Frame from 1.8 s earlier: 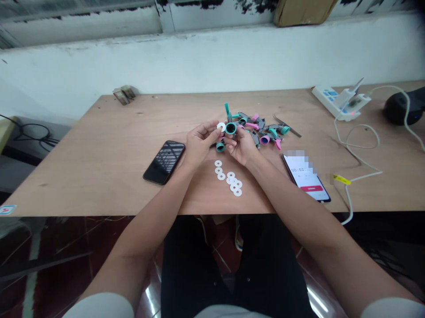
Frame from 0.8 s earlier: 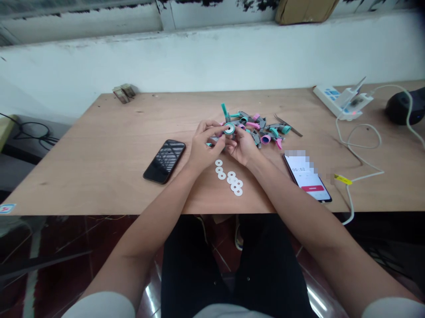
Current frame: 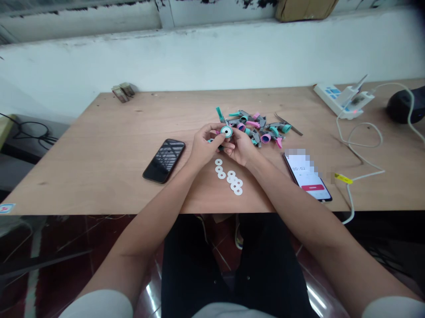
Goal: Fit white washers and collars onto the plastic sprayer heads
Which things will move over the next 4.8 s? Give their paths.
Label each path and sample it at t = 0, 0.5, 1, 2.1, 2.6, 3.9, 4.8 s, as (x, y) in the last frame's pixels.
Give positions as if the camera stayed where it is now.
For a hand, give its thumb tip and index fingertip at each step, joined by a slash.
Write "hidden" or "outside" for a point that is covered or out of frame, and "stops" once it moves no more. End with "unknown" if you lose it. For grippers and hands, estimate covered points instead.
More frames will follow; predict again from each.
teal and gray sprayer head: (224, 125) (218, 125) (219, 126) (199, 129) (195, 127) stops
teal and gray sprayer head: (215, 144) (215, 144) (215, 144) (215, 144) (217, 142) (214, 134) (216, 133)
white washer: (218, 162) (218, 162) (218, 162) (217, 163) hidden (223, 131) (223, 132)
left hand: (224, 134)/(225, 128) (222, 128)/(222, 125) (219, 135)/(223, 128) (201, 130)/(201, 122) (213, 142)/(212, 132) (210, 137)/(213, 133) (218, 135)/(223, 129)
right hand: (224, 124)/(227, 133) (225, 120)/(221, 128) (225, 134)/(217, 130) (214, 165)/(219, 162) (217, 134)/(225, 139) (219, 129)/(218, 130) (220, 134)/(216, 131)

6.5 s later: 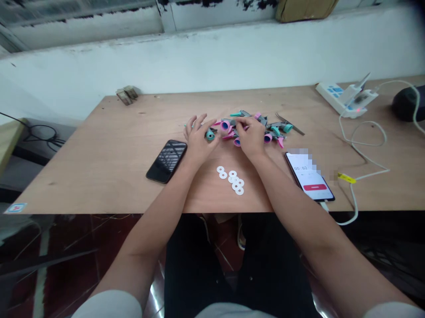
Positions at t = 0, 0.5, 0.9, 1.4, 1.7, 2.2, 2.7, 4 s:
pink and gray sprayer head: (228, 125) (204, 122) (209, 124) (216, 131) (215, 133) (215, 132) (215, 135) (222, 132)
white washer: (220, 170) (220, 170) (219, 168) (222, 130) (220, 132) (219, 131) (217, 134) (224, 130)
left hand: (220, 135)/(216, 122) (210, 123)/(204, 117) (213, 125)/(208, 119) (217, 135)/(218, 127) (217, 136)/(220, 129) (216, 136)/(220, 128) (217, 137)/(220, 129) (219, 134)/(224, 125)
right hand: (236, 121)/(232, 121) (214, 155)/(222, 155) (215, 173)/(219, 168) (218, 129)/(221, 126) (215, 130)/(223, 132) (216, 130)/(223, 133) (217, 131)/(223, 133) (221, 132)/(221, 129)

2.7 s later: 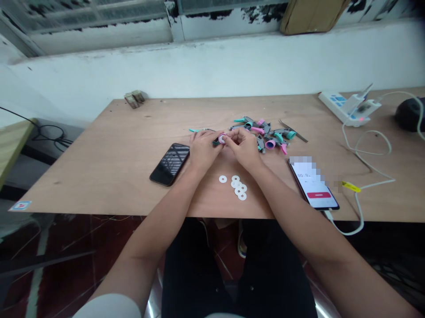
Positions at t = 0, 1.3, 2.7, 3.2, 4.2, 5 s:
pink and gray sprayer head: (220, 140) (227, 137) (208, 140) (202, 139) stops
white washer: (222, 178) (222, 178) (223, 177) (237, 139) (253, 123) (252, 124)
left hand: (221, 142)/(225, 134) (223, 139)/(228, 130) (211, 141)/(209, 134) (224, 138)/(232, 135) (235, 144)/(241, 144) (221, 142)/(218, 128)
right hand: (222, 136)/(227, 137) (225, 136)/(226, 133) (222, 180)/(222, 176) (230, 135)/(234, 134) (258, 117)/(258, 111) (254, 117)/(254, 115)

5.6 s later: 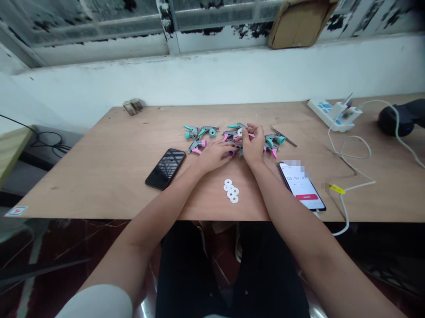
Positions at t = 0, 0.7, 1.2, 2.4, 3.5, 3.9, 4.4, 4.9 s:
white washer: (240, 132) (234, 135) (237, 129) (222, 137) (222, 139) hidden hidden hidden
pink and gray sprayer head: (230, 135) (227, 136) (221, 133) (220, 139) (220, 140) (213, 144) (213, 146) (214, 148)
left hand: (231, 155)/(238, 151) (230, 158)/(232, 148) (224, 137)/(221, 135) (222, 140)/(223, 137) (222, 141)/(227, 135) (213, 147)/(219, 140) (215, 148)/(220, 140) (208, 137)/(211, 131)
right hand: (243, 127)/(246, 126) (238, 129)/(243, 129) (242, 126)/(246, 124) (224, 136)/(224, 136) (222, 138)/(222, 139) (218, 165)/(223, 162) (224, 185)/(227, 181) (236, 139)/(235, 134)

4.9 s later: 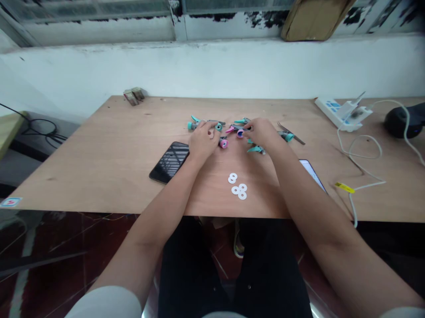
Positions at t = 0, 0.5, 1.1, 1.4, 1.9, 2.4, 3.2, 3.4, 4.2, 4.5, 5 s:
pink and gray sprayer head: (238, 132) (235, 129) (236, 125) (235, 126) (232, 125) (222, 128) (221, 132) (221, 132) (225, 133) (223, 132) (226, 130)
left hand: (216, 130)/(219, 125) (216, 132)/(221, 126) (221, 131)/(224, 125) (224, 130)/(226, 126) (223, 132)/(225, 122) (225, 131)/(225, 123) (225, 134)/(227, 126) (226, 136)/(228, 128) (225, 133)/(230, 129) (224, 132)/(230, 129) (227, 131)/(230, 122)
right hand: (244, 134)/(243, 130) (241, 131)/(242, 130) (240, 126)/(239, 127) (240, 127)/(238, 128) (238, 124)/(235, 126) (229, 121)/(225, 123) (223, 128)/(226, 126) (223, 129)/(227, 126) (225, 131)/(226, 125) stops

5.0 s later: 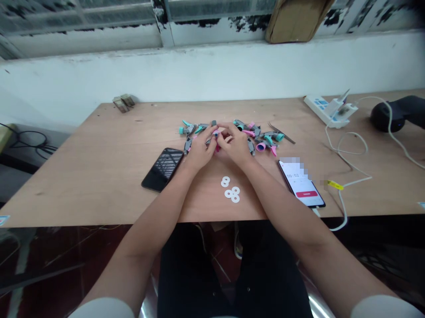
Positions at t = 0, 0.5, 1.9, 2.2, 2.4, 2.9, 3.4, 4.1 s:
pink and gray sprayer head: (215, 135) (214, 134) (221, 167) (221, 167) (221, 167) (226, 152) (225, 146) hidden
teal and gray sprayer head: hidden hidden (221, 133) (215, 134) (209, 129) (211, 130) stops
white washer: (224, 183) (224, 183) (224, 183) (224, 183) (224, 183) (224, 183) (224, 183) (218, 162)
left hand: (216, 136)/(220, 126) (212, 130)/(216, 126) (223, 140)/(220, 124) (219, 136)/(214, 125) (212, 131)/(205, 120) (214, 132)/(210, 122) stops
right hand: (215, 134)/(215, 127) (217, 130)/(217, 123) (215, 136)/(219, 116) (216, 132)/(218, 125) (223, 144)/(230, 143) (226, 151)/(231, 153) (225, 185)/(226, 176) (211, 166)/(219, 161)

